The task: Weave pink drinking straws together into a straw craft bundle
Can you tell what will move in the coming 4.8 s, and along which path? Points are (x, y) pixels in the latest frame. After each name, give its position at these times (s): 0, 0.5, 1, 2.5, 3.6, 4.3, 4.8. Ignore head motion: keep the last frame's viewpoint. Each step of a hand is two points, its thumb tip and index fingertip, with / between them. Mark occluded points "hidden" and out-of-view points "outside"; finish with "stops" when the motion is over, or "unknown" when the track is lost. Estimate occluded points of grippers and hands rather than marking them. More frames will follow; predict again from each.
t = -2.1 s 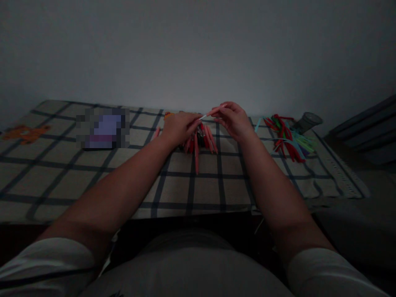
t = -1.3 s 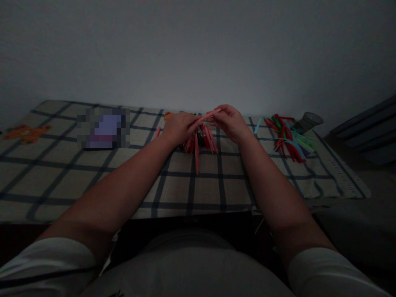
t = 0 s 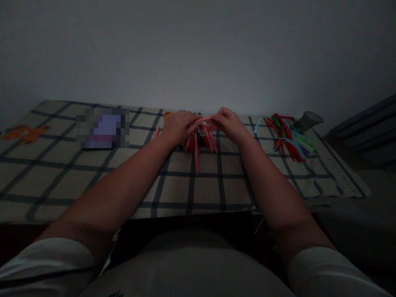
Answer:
right hand: (205, 112)/(218, 117) (207, 107)/(214, 123) (207, 105)/(213, 116) (206, 107)/(216, 120) (205, 109)/(208, 118) (203, 111)/(203, 116) (205, 112)/(205, 116)

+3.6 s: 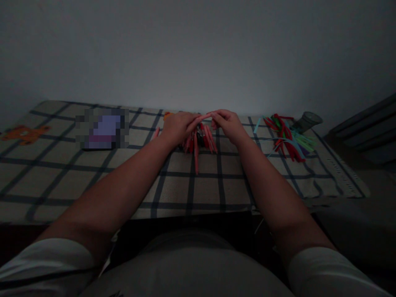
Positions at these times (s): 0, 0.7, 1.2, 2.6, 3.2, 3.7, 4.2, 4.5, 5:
pink pen: (204, 117) (204, 116) (204, 117) (205, 118) (204, 118) (204, 118) (219, 114) (215, 116) (213, 118)
left hand: (200, 119)/(200, 119) (200, 119)/(198, 121) (200, 120)/(199, 121) (200, 120)/(198, 122) (200, 123)/(199, 120) (200, 123)/(200, 119) (202, 137)/(212, 126) (205, 143)/(214, 132) (204, 143)/(212, 135)
right hand: (204, 110)/(208, 118) (203, 111)/(203, 117) (205, 113)/(205, 116) (204, 114)/(203, 119) (203, 115)/(208, 121) (200, 115)/(203, 119) (219, 93)/(217, 106) (210, 100)/(209, 111) (207, 101)/(208, 114)

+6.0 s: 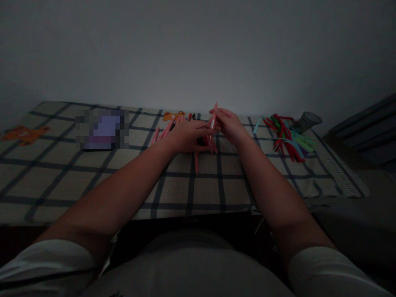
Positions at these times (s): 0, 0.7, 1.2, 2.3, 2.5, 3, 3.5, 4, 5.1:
pink pen: (213, 119) (235, 130) (232, 136) (236, 138) (236, 137) (236, 138) (236, 138) hidden (234, 128)
left hand: (207, 147)/(215, 133) (205, 133)/(210, 124) (204, 132)/(209, 125) (203, 131)/(207, 123) (203, 131)/(207, 124) (203, 131)/(207, 124) (203, 131)/(206, 123) (203, 132)/(206, 126) (203, 133)/(203, 134)
right hand: (209, 101)/(208, 113) (227, 116)/(227, 116) (225, 125)/(227, 117) (229, 128)/(228, 125) (231, 128)/(228, 126) (233, 129)/(229, 127) (233, 128)/(229, 126) (206, 129)/(207, 124) (207, 132)/(206, 129)

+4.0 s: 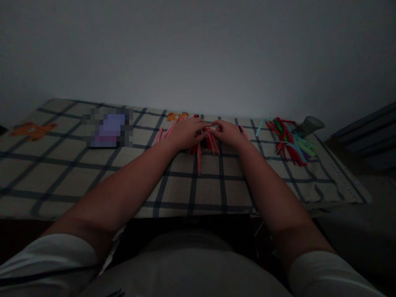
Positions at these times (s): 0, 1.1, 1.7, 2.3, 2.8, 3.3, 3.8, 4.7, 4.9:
pink pen: (215, 143) (214, 143) (215, 142) (217, 140) (215, 124) (209, 119) (208, 119) (209, 122) (209, 122)
left hand: (207, 133)/(210, 127) (206, 134)/(206, 135) (206, 134)/(205, 135) (206, 133)/(204, 135) (203, 122)/(204, 121) (204, 124)/(206, 118) (202, 124)/(203, 114) (202, 124)/(203, 121) (202, 124)/(204, 121)
right hand: (209, 130)/(210, 126) (210, 134)/(209, 130) (214, 133)/(211, 134) (215, 130)/(214, 123) (215, 116)/(215, 114) (211, 108)/(218, 116) (209, 109)/(212, 115) (206, 109)/(215, 127) (205, 110)/(215, 127)

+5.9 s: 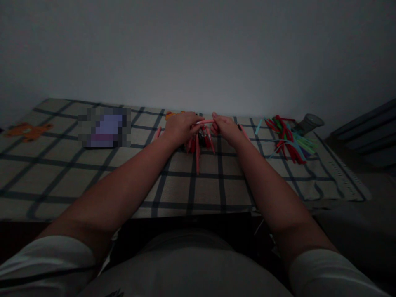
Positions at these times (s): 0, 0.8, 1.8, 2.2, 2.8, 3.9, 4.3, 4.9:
right hand: (204, 107)/(215, 128) (205, 111)/(215, 129) (203, 112)/(214, 127) (204, 116)/(213, 125) (206, 110)/(212, 125) stops

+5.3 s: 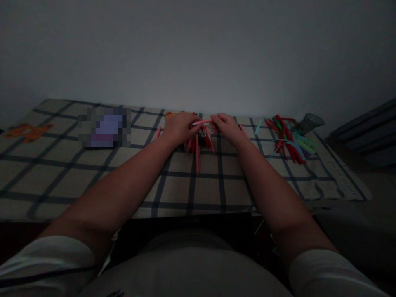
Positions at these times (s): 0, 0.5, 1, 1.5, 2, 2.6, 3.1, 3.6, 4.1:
pink pen: (205, 121) (205, 120) (205, 121) (205, 120) (205, 121) (212, 116) (213, 114) (225, 111) (221, 120)
right hand: (205, 112)/(213, 126) (206, 117)/(210, 118) (205, 111)/(212, 125) (208, 121)/(210, 118) (204, 111)/(210, 124) (210, 109)/(214, 117) (211, 106)/(218, 117) (225, 99)/(227, 113) (214, 121)/(219, 123)

